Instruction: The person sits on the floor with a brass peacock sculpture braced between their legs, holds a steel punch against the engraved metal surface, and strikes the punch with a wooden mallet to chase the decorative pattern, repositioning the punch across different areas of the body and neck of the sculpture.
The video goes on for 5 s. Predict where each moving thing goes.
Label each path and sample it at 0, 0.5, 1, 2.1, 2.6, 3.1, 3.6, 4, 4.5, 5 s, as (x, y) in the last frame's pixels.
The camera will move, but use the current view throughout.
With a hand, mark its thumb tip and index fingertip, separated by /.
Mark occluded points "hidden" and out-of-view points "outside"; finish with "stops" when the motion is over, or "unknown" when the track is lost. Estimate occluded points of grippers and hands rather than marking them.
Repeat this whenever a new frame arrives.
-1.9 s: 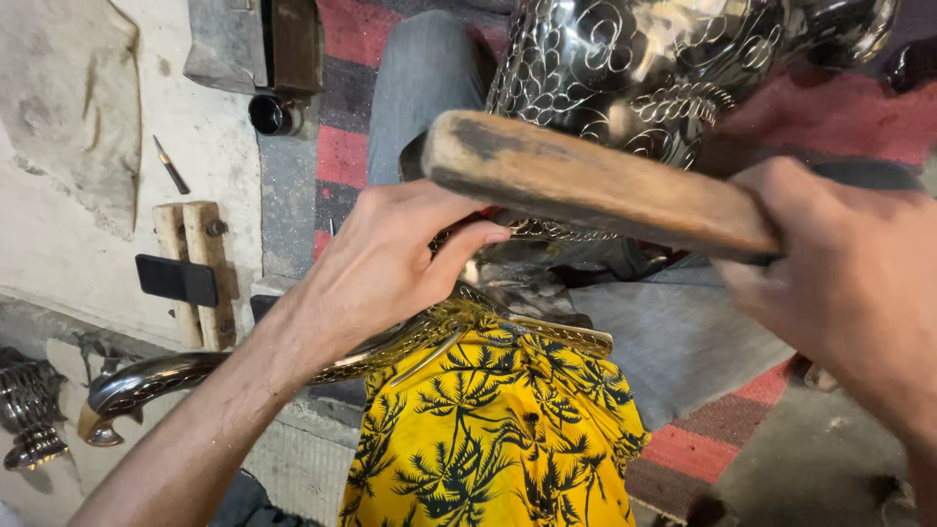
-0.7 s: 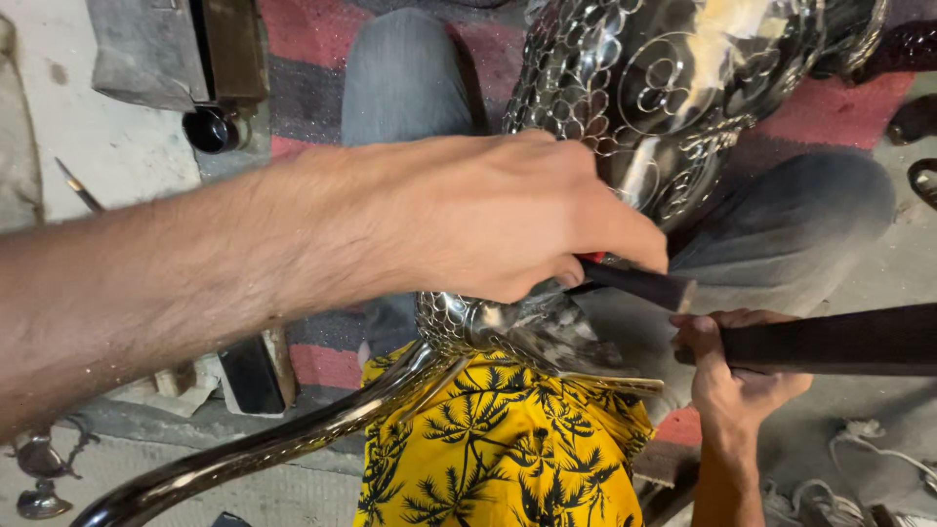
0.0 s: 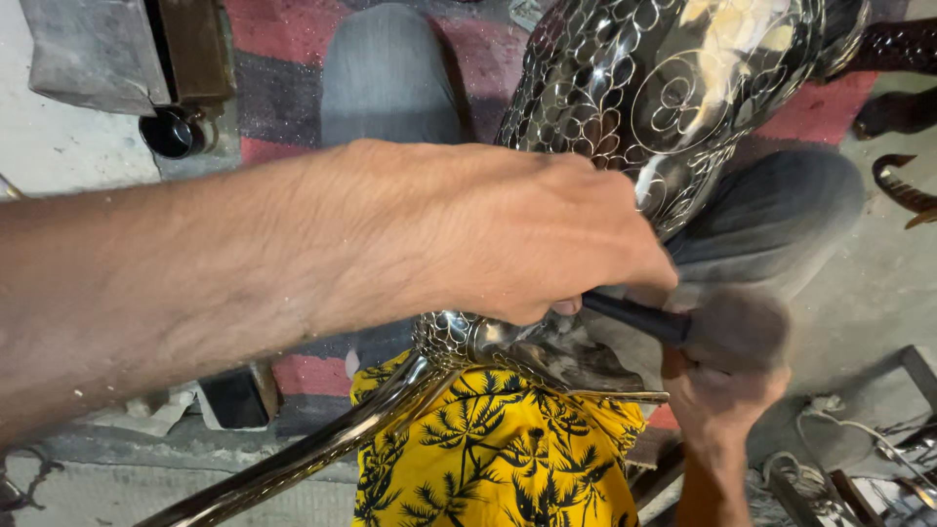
wooden mallet stick: (732, 334) (737, 419) (882, 380) (802, 390) (897, 293) outside outside (768, 115) outside (726, 104)
steel punch with red band: (632, 313) (610, 330) (642, 332) (634, 323) (645, 267) (598, 210) (538, 184) (529, 178) (548, 157) (543, 165)
left hand: (537, 291)/(640, 299) (571, 306)/(685, 341) (567, 289)/(682, 330) (566, 263)/(647, 306) (533, 252)/(660, 242) (546, 250)/(602, 190) (529, 238)/(532, 171) (517, 226)/(530, 151) (511, 209)/(559, 119) (515, 212)/(546, 134)
right hand: (678, 323)/(705, 333) (667, 319)/(705, 330) (725, 307)/(760, 310) (721, 301)/(773, 319) (796, 280)/(834, 298) (845, 268)/(896, 240) (899, 231)/(919, 186) (908, 232)/outside (914, 242)/outside (878, 201)/(843, 78)

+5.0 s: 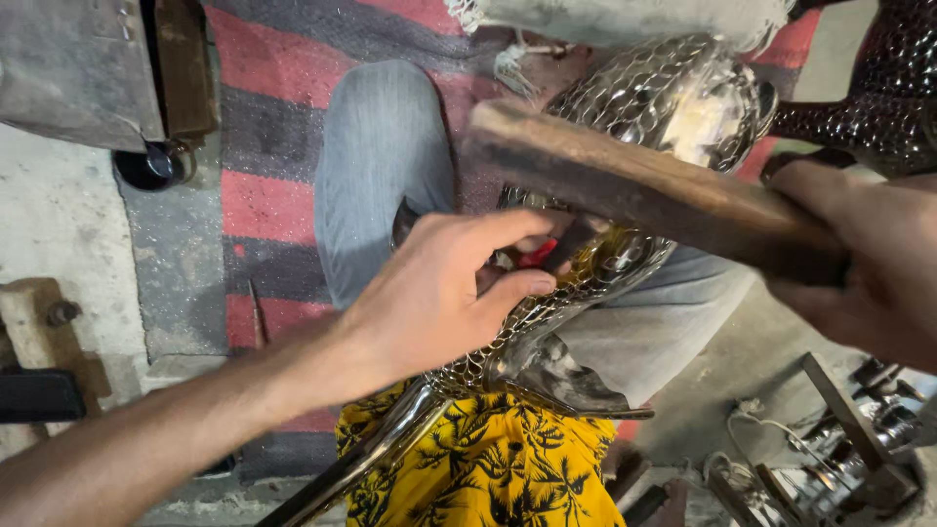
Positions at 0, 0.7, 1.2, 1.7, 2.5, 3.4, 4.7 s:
wooden mallet stick: (666, 193) (623, 104) (595, 164) (636, 74) (682, 251) (912, 113) (793, 290)
steel punch with red band: (559, 247) (500, 249) (519, 240) (551, 238) (632, 292) (595, 256) (779, 171)
engraved brass animal sculpture: (603, 252) (603, 252) (603, 252) (603, 252) (603, 252) (603, 252) (826, 237)
left hand: (541, 280)/(560, 226) (516, 284)/(498, 230) (530, 283)/(526, 233) (553, 278)/(557, 214) (610, 316)/(650, 269) (585, 294)/(605, 233) (775, 223)/(775, 127)
right hand: (762, 266)/(738, 185) (742, 174)/(757, 120) (735, 223)/(734, 143) (769, 253)/(774, 197) (711, 302)/(744, 285) (776, 266)/(798, 250) (723, 313)/(733, 314)

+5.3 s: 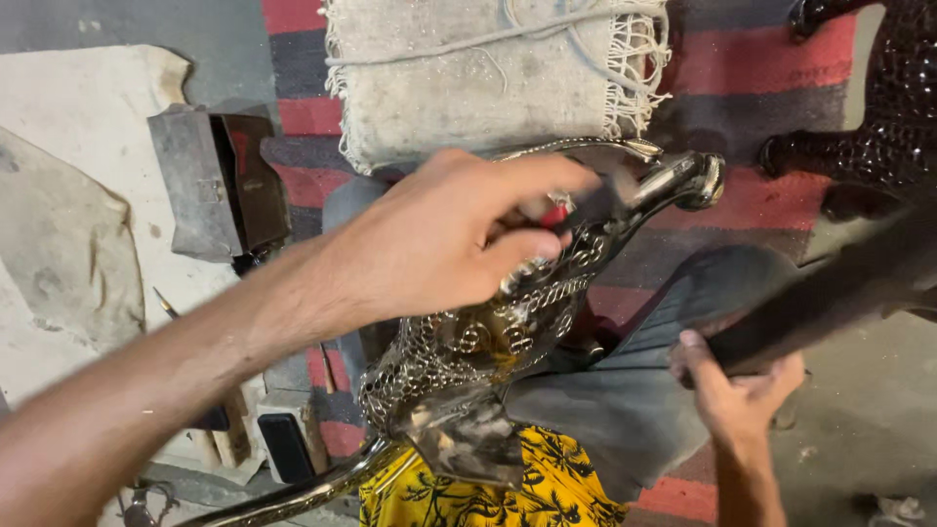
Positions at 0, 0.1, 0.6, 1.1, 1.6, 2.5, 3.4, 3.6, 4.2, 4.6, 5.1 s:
wooden mallet stick: (827, 300) (806, 317) (769, 373) (752, 356) (797, 287) (790, 83) (788, 389) (788, 444) (764, 410) (761, 407) (695, 348)
steel punch with red band: (581, 208) (593, 219) (585, 275) (581, 279) (499, 196) (521, 201) (587, 298) (569, 321) (602, 300) (603, 319) (594, 301)
engraved brass animal sculpture: (512, 305) (488, 330) stops
left hand: (543, 244)/(578, 182) (554, 250)/(603, 202) (527, 271)/(596, 271) (506, 263)/(556, 277) (501, 232)/(516, 153) (522, 238)/(526, 173) (518, 281)/(607, 301) (498, 300)/(588, 315) (523, 299)/(594, 300) (526, 304)/(609, 304) (519, 293)/(605, 290)
right hand: (691, 337)/(723, 328) (668, 334)/(696, 328) (653, 330)/(683, 327) (639, 339)/(663, 341) (697, 308)/(728, 295) (718, 201)/(732, 164) (654, 366)/(673, 366) (647, 363)/(685, 375) (625, 366)/(651, 368) (649, 363)/(675, 369) (635, 367)/(647, 382)

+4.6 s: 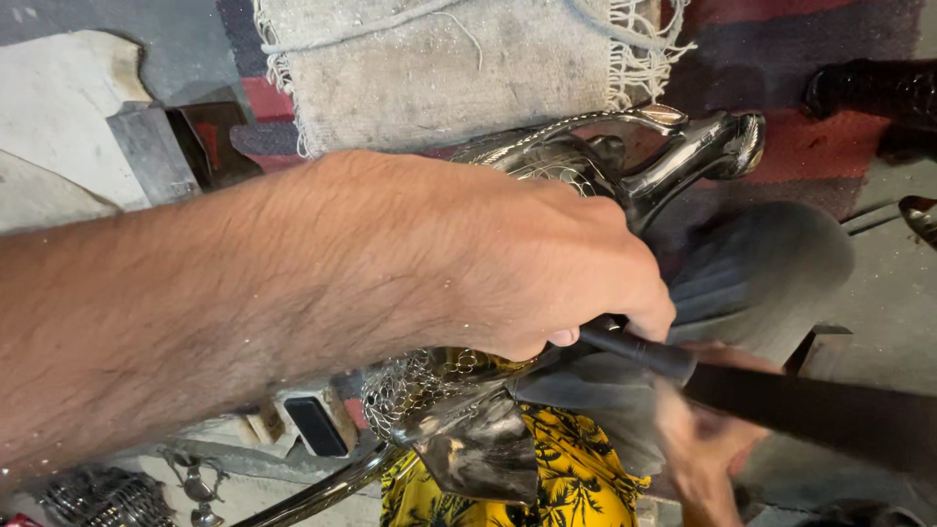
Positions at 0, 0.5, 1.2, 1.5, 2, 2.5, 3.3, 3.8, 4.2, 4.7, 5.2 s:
wooden mallet stick: (820, 414) (735, 333) (924, 227) (933, 77) outside (918, 140) (835, 390) (816, 452) (811, 488) (825, 437) (829, 405)
steel punch with red band: (632, 348) (621, 339) (494, 269) (492, 270) (533, 268) (596, 272) (625, 367) (605, 407) (600, 430) (624, 423) (614, 370)
left hand: (537, 332)/(639, 329) (527, 330)/(635, 324) (506, 319)/(477, 232) (512, 319)/(472, 245) (530, 320)/(526, 235) (565, 322)/(590, 245) (535, 347)/(665, 352) (526, 385)/(618, 411) (525, 387)/(620, 410) (530, 406)/(649, 411) (528, 359)/(620, 355)
right hand: (683, 361)/(714, 367) (665, 355)/(680, 372) (807, 267)/(803, 260) (813, 110)/(784, 129) (819, 197)/(837, 170) (748, 286)/(794, 280) (662, 375)/(693, 384) (657, 383)/(696, 397) (631, 379)/(666, 397) (636, 366)/(662, 371) (664, 361)/(682, 367)

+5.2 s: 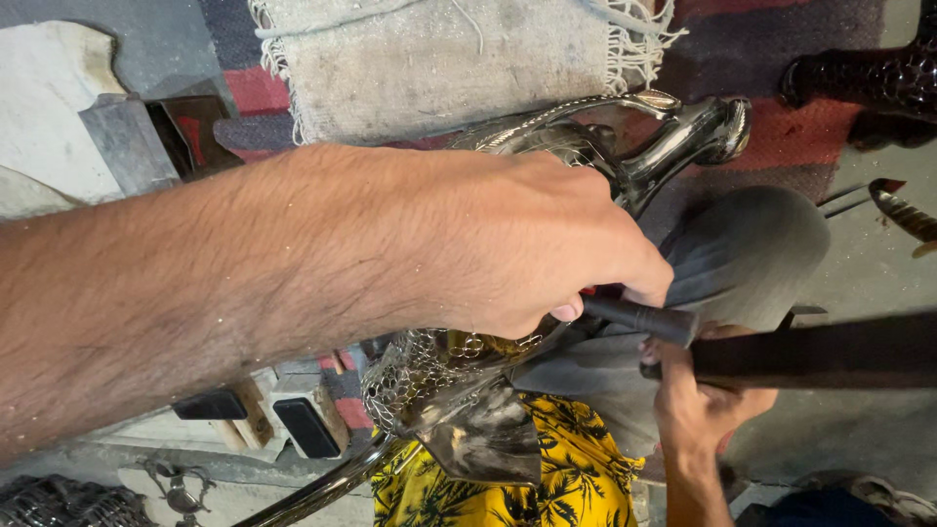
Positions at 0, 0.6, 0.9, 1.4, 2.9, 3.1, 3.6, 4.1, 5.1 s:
wooden mallet stick: (820, 356) (825, 199) (924, 210) (897, 136) (819, 307) (840, 359) (749, 373) (850, 322) (927, 219)
steel punch with red band: (635, 316) (599, 304) (478, 280) (490, 301) (661, 352) (669, 383) (677, 453) (615, 358) (518, 338)
left hand: (552, 311)/(639, 303) (591, 336)/(638, 271) (507, 316)/(478, 267) (520, 321)/(487, 290) (590, 358)/(671, 327) (564, 362)/(684, 359) (618, 430)/(680, 428) (615, 388)/(656, 327) (539, 355)/(518, 342)
right hand: (665, 328)/(683, 332) (686, 333)/(705, 312) (788, 300)/(802, 301) (764, 231)/(785, 221) (742, 350)/(770, 345) (700, 360)/(726, 363) (642, 356)/(660, 361) (696, 337)/(732, 338) (813, 259)/(824, 239)

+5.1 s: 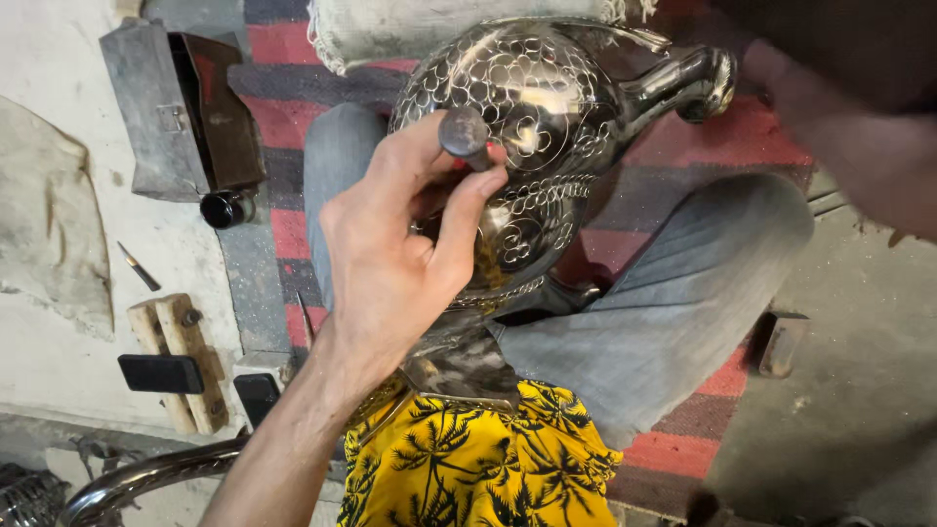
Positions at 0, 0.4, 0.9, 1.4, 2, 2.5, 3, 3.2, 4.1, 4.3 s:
wooden mallet stick: (857, 44) (790, 77) (734, 161) (853, 221) (783, 316) (672, 270) (799, 234) (855, 176) (531, 139) (532, 145)
steel punch with red band: (470, 143) (506, 159) (561, 190) (576, 219) (587, 255) (577, 285) (517, 155) (518, 166) hidden hidden
left hand: (491, 176)/(469, 141) (504, 197)/(494, 158) (523, 224)/(557, 173) (524, 232)/(586, 189) (510, 239)/(584, 233) (521, 248)/(586, 258) (498, 203)/(508, 123) (500, 206)/(511, 138) (478, 206)/(458, 179) (480, 210)/(463, 183)
right hand: (760, 115)/(768, 81) (742, 145)/(747, 116) (746, 210)/(789, 173) (738, 261)/(770, 259) (618, 291)/(632, 298) (596, 282)/(614, 291) (672, 265)/(713, 254) (714, 227)/(746, 228) (748, 200)/(741, 141) (755, 197)/(731, 147)

